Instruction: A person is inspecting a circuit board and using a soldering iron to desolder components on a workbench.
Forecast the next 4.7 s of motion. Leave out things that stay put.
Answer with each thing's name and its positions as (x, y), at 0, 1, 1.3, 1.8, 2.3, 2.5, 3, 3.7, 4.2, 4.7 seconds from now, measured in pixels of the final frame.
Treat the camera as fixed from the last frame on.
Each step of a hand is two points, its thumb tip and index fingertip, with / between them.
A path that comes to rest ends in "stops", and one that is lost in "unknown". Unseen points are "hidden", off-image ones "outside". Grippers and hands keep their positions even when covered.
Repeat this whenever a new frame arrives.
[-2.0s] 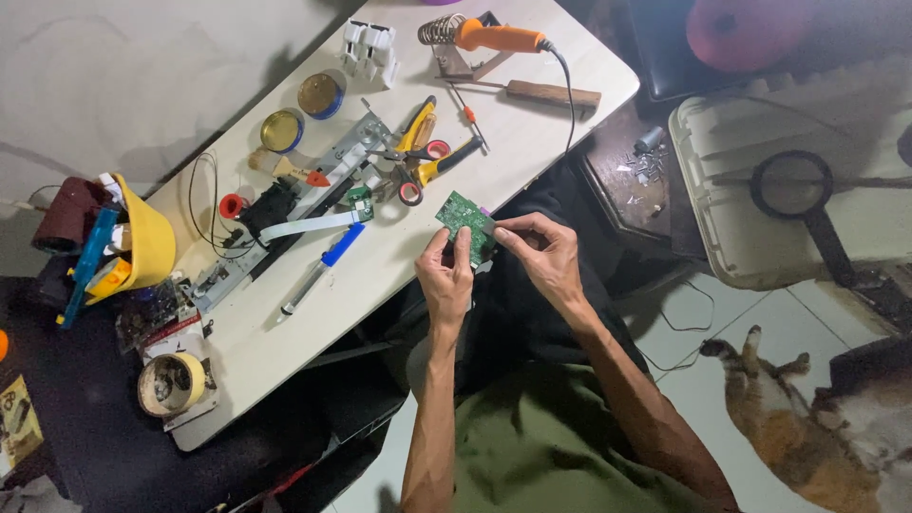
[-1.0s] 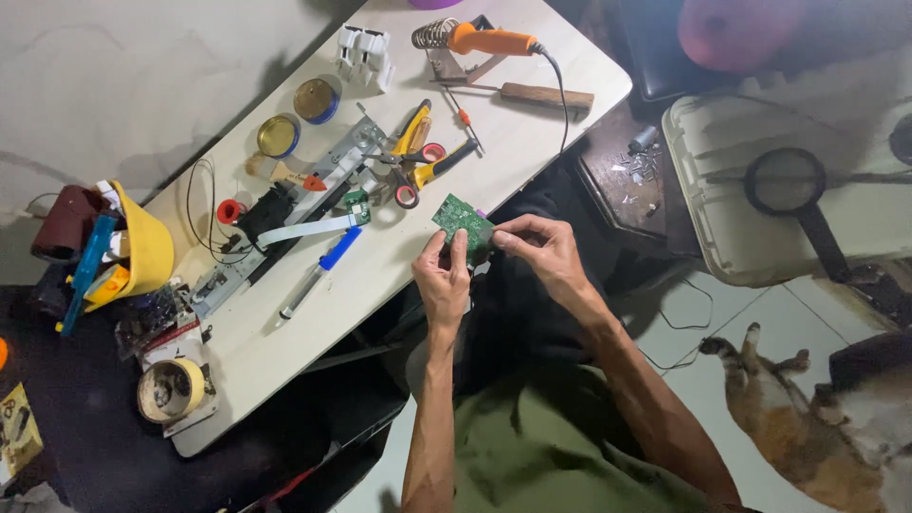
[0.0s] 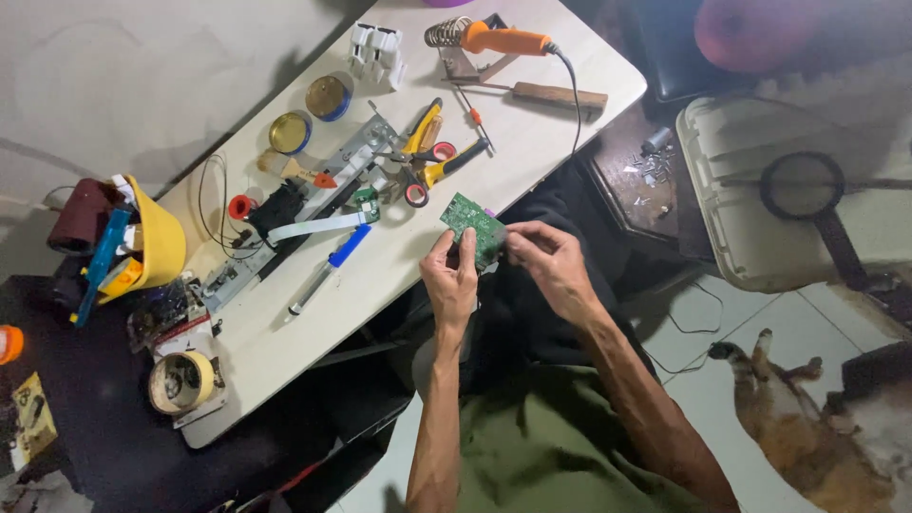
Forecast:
green circuit board: (472, 229) (476, 237) (476, 239) (474, 242) (474, 242) (469, 240) (478, 241) (478, 243) stops
small flat metal blade: (500, 239) (524, 237) (525, 237) (521, 237) (505, 244) (504, 249) (498, 251) (497, 252) (497, 252) (505, 253)
left hand: (471, 233)/(468, 243) (478, 237)/(470, 244) (478, 236)/(478, 244) (471, 239)/(466, 248) (474, 240)/(470, 247) (472, 237)/(472, 243) (479, 247)/(471, 249) (483, 251)/(472, 252) (490, 250)/(480, 249) (491, 251)/(484, 252)
right hand: (505, 238)/(503, 227) (531, 238)/(529, 237) (531, 238)/(530, 239) (529, 241)/(529, 237) (519, 254)/(512, 234) (516, 254)/(511, 233) (508, 255)/(508, 250) (508, 256)/(509, 254) (508, 255)/(510, 255) (512, 250)/(518, 250)

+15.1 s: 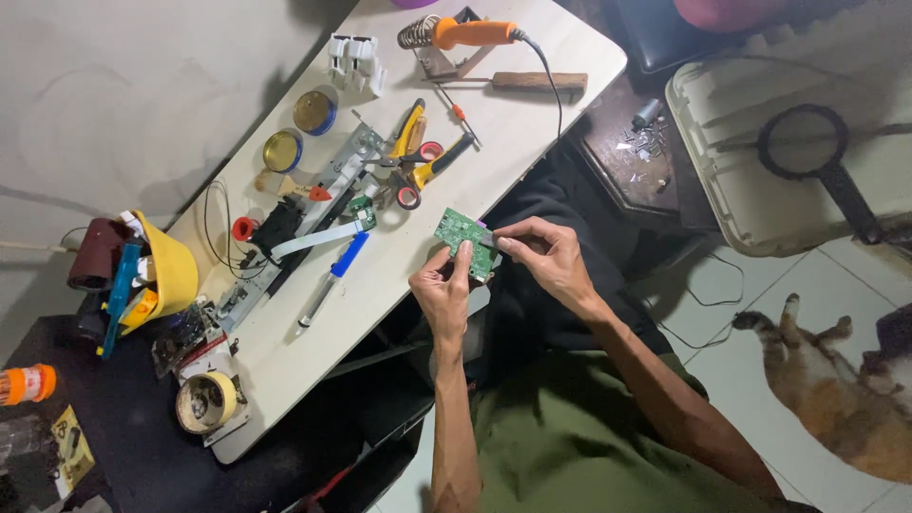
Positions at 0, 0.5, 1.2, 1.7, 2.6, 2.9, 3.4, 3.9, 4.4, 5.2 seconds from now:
small flat metal blade: (487, 241) (487, 240) (487, 239) (489, 239) (489, 241) (492, 243) (489, 241) (509, 230) (494, 245) (487, 254)
right hand: (496, 241)/(494, 229) (498, 242)/(495, 230) (498, 240)/(496, 229) (499, 240)/(498, 227) (501, 243)/(500, 232) (500, 244)/(496, 233) (501, 244)/(499, 234) (518, 233)/(516, 224) (501, 251)/(504, 230) (497, 261)/(500, 263)

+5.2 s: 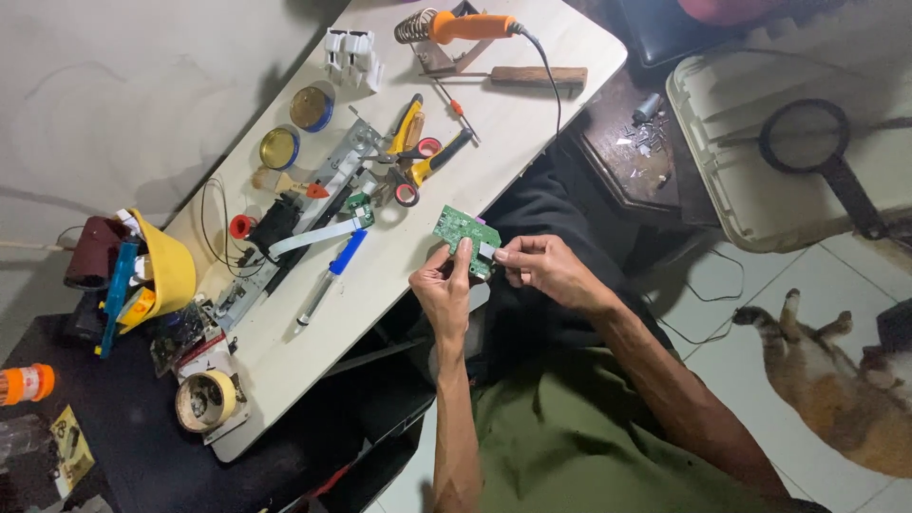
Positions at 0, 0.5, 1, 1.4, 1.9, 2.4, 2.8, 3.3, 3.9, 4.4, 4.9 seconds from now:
green circuit board: (467, 239) (466, 238) (467, 240) (468, 240) (467, 239) (466, 239) (466, 240) (465, 239) (454, 245) (435, 246) (424, 246)
small flat metal blade: (486, 251) (490, 244) (488, 250) (492, 245) (486, 247) (484, 251) (487, 242) (486, 248) (533, 208) (521, 221) (511, 222)
left hand: (471, 243)/(455, 247) (472, 240)/(451, 247) (477, 241)/(454, 246) (475, 238)/(452, 241) (475, 240)/(452, 246) (474, 241)/(453, 247) (476, 235)/(453, 241) (477, 233)/(456, 240) (459, 240)/(441, 248) (446, 243)/(434, 250) (426, 248)/(426, 254)
right hand: (496, 258)/(499, 259) (498, 247)/(500, 249) (499, 255)/(502, 258) (505, 250)/(506, 252) (497, 249)/(502, 254) (496, 253)/(501, 259) (495, 245)/(499, 250) (499, 248)/(506, 252) (545, 214)/(546, 217) (535, 225)/(536, 230) (521, 223)/(524, 220)

